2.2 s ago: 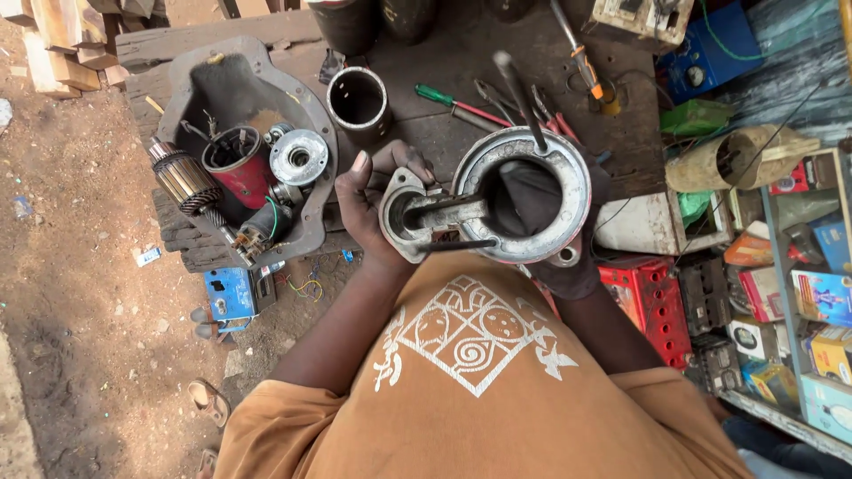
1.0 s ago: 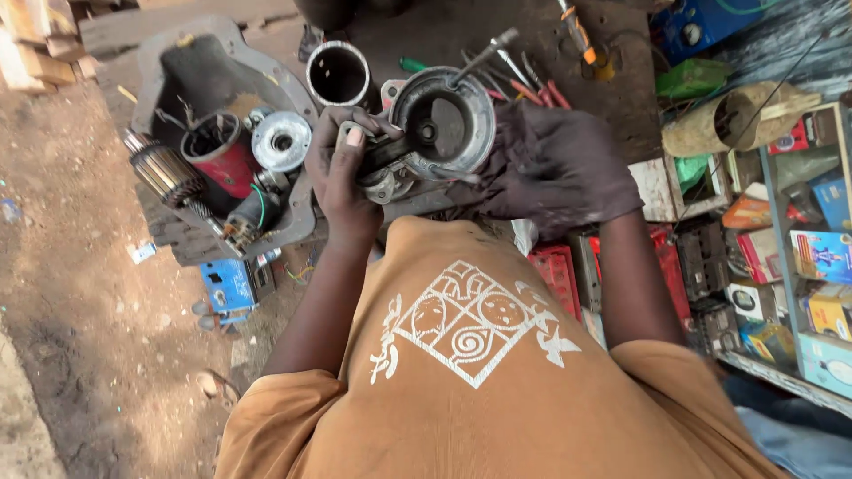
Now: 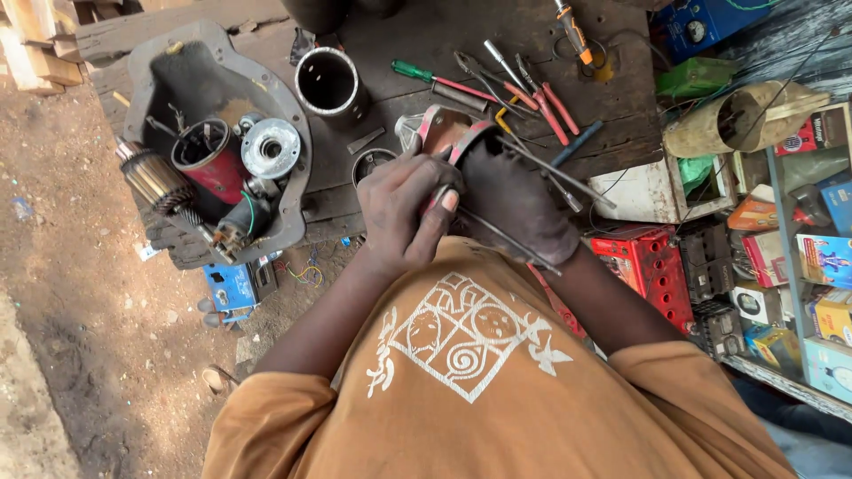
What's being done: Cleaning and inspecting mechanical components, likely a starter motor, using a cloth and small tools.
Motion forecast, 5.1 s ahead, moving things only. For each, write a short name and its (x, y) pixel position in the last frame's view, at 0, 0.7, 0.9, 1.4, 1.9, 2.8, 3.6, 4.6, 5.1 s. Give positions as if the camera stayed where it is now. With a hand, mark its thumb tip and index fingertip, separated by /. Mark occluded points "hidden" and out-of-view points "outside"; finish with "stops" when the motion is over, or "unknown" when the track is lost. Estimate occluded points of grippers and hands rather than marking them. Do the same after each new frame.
metal starter motor housing with two long bolts: (450, 157) (455, 142) (459, 139) (444, 146) (443, 148) (427, 124) (426, 130) (424, 147) (430, 152)
dark purple cleaning cloth: (513, 202) (521, 195) (522, 210) (496, 211) (514, 210) (503, 212) (502, 205) (500, 182) (500, 185)
left hand: (454, 198)/(449, 181) (455, 186)/(467, 168) (454, 194)/(470, 172) (429, 90)/(441, 105) (375, 61)/(443, 107) (325, 61)/(404, 74) (320, 63)/(402, 82) (361, 105)/(406, 112) (373, 124)/(415, 123)
right hand: (464, 180)/(469, 163) (494, 161)/(463, 173) (497, 154)/(470, 175) (442, 177)/(448, 191) (469, 180)/(467, 176) (461, 209)/(459, 188) (460, 209)/(460, 181) (450, 163)/(456, 119) (464, 149)/(474, 126)

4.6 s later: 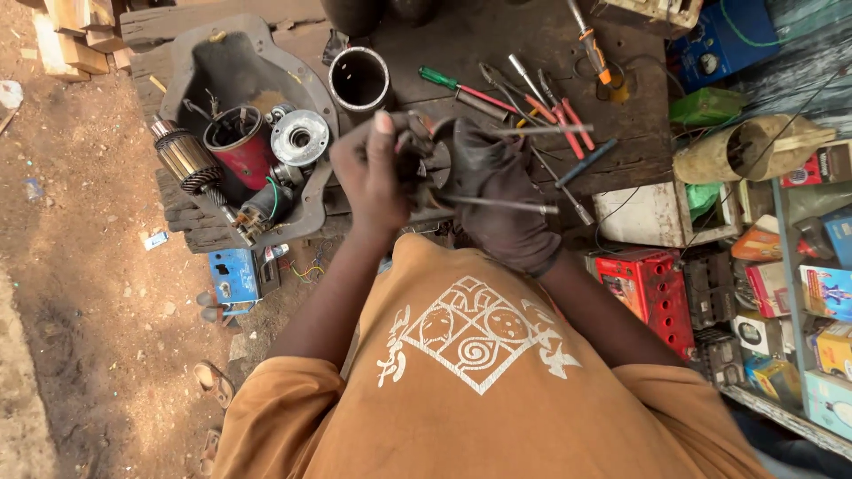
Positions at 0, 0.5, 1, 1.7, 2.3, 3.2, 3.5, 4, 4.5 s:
metal starter motor housing with two long bolts: (433, 160) (438, 166) (433, 164) (430, 165) (429, 173) (441, 177) (452, 165) (458, 153) (453, 158)
dark purple cleaning cloth: (503, 197) (503, 202) (504, 199) (498, 208) (508, 215) (590, 232) (537, 236) (514, 215) (513, 216)
left hand: (378, 116)/(418, 127) (389, 134)/(426, 137) (377, 127)/(422, 137) (356, 124)/(415, 134) (366, 141)/(422, 149) (281, 218)/(383, 180) (358, 202)/(433, 171) (426, 193)/(455, 174) (400, 179)/(445, 164)
right hand: (456, 178)/(464, 135) (469, 166)/(479, 145) (464, 192)/(470, 195) (464, 202)/(452, 182) (454, 223)/(462, 199) (517, 229)/(507, 179) (478, 216)/(473, 176) (447, 208)/(438, 187) (438, 211)/(442, 176)

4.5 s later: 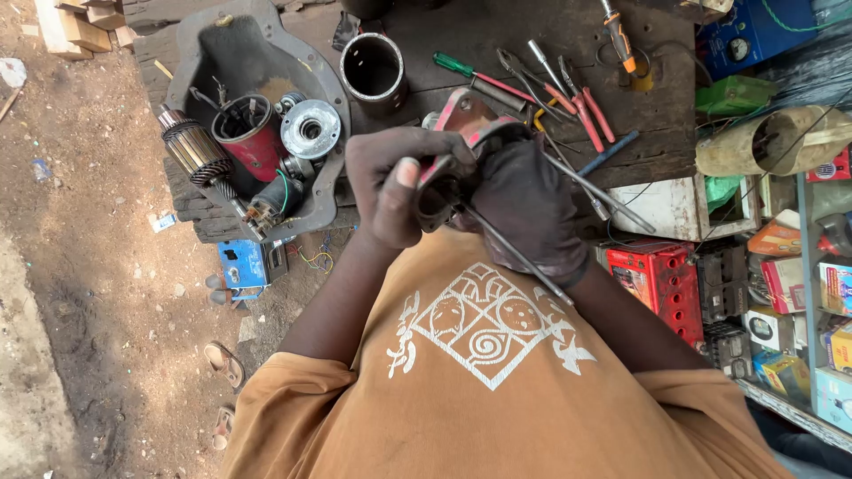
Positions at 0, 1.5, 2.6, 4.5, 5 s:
metal starter motor housing with two long bolts: (466, 149) (457, 151) (459, 160) (430, 124) (490, 144)
dark purple cleaning cloth: (526, 210) (522, 191) (510, 197) (491, 183) (532, 184)
left hand: (414, 170)/(458, 155) (408, 99)/(451, 124) (408, 130)/(464, 146) (354, 131)/(371, 129) unknown
right hand: (449, 204)/(454, 167) (463, 206)/(433, 163) (457, 224)/(438, 196) (440, 198)/(427, 178) (505, 174)/(495, 160)

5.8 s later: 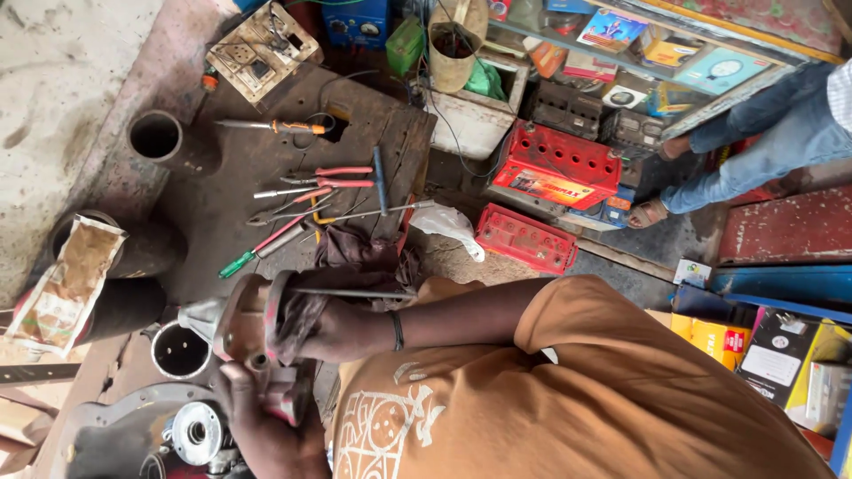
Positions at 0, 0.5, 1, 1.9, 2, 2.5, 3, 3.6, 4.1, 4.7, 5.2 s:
metal starter motor housing with two long bolts: (256, 335) (237, 355) (254, 339) (242, 352) (237, 358) (196, 391) (188, 369) (161, 415) (193, 385) (236, 367) (266, 338)
dark purple cleaning cloth: (317, 299) (307, 319) (348, 310) (348, 341) (346, 346) (277, 370) (273, 304) (312, 251) (269, 278) (192, 307) (264, 252)
left hand: (232, 373)/(205, 348) (233, 380)/(226, 360) (245, 411)/(196, 366) (255, 452)/(182, 389) (245, 455)/(179, 388) (234, 444)/(156, 411) (221, 421)/(157, 399) (164, 464)/(169, 428) (195, 425)/(194, 405) (218, 409)/(233, 402) (238, 397)/(235, 379)
right hand: (277, 358)/(273, 343) (290, 383)/(280, 364) (352, 330)/(332, 321) (304, 338)/(259, 337) (302, 335)/(258, 336) (258, 357)/(197, 356) (269, 313)/(222, 292) (368, 186)/(306, 181) (314, 256)/(237, 243) (213, 365)/(154, 341) (236, 287)/(220, 289)

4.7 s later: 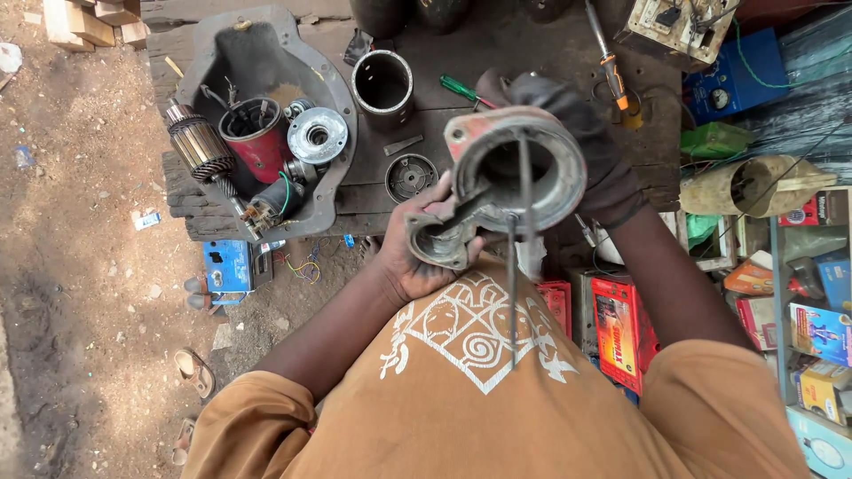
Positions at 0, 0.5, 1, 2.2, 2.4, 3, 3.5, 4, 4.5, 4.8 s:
metal starter motor housing with two long bolts: (503, 184) (510, 194) (515, 203) (521, 201) (510, 192) (500, 186) (502, 186) (519, 210) stops
dark purple cleaning cloth: (579, 133) (598, 166) (571, 144) (555, 184) (548, 181) (547, 170) (595, 168) (557, 161) (538, 195) (544, 189)
left hand: (437, 174)/(461, 190) (448, 187)/(476, 182) (456, 188)/(479, 201) (453, 188)/(484, 189) (452, 184)/(479, 190) (446, 184)/(476, 182) (449, 181)/(481, 186) (460, 200)/(485, 203) (458, 197)/(485, 192) (457, 194)/(484, 191)
right hand: (513, 166)/(524, 105) (552, 151)/(535, 133) (525, 189)/(510, 144) (551, 174)/(534, 157) (555, 159)/(530, 146) (557, 151)/(516, 143) (554, 179)/(514, 176) (550, 161)/(504, 164) (545, 178)/(513, 172) (541, 188)/(512, 181)

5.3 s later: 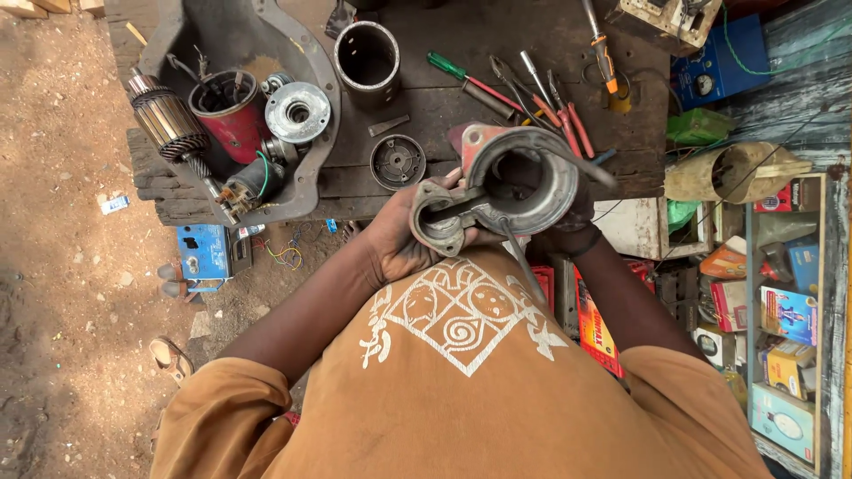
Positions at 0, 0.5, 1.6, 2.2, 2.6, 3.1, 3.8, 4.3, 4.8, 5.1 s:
metal starter motor housing with two long bolts: (506, 189) (506, 198) (492, 193) (490, 186) (484, 187) (490, 199) (492, 214) (493, 201) (492, 195) (492, 193)
dark purple cleaning cloth: (572, 200) (531, 185) (610, 179) (622, 160) (595, 170) (568, 212) (563, 172) (572, 192) (569, 183) (571, 161)
left hand: (442, 182)/(476, 171) (447, 181)/(475, 193) (430, 181)/(460, 189) (435, 170)/(459, 179) (433, 177)/(464, 180) (436, 185)/(470, 182) (440, 192)/(471, 206) (440, 186)/(474, 194) (437, 183)/(473, 185) (446, 182)/(493, 199)
right hand: (550, 167)/(518, 153) (583, 160)/(544, 148) (643, 169)/(623, 153) (566, 177)/(570, 157) (520, 178)/(557, 150) (530, 191)/(522, 163) (523, 199)/(517, 168) (509, 194)/(507, 166) (502, 196)/(504, 171) (519, 164)/(523, 136)

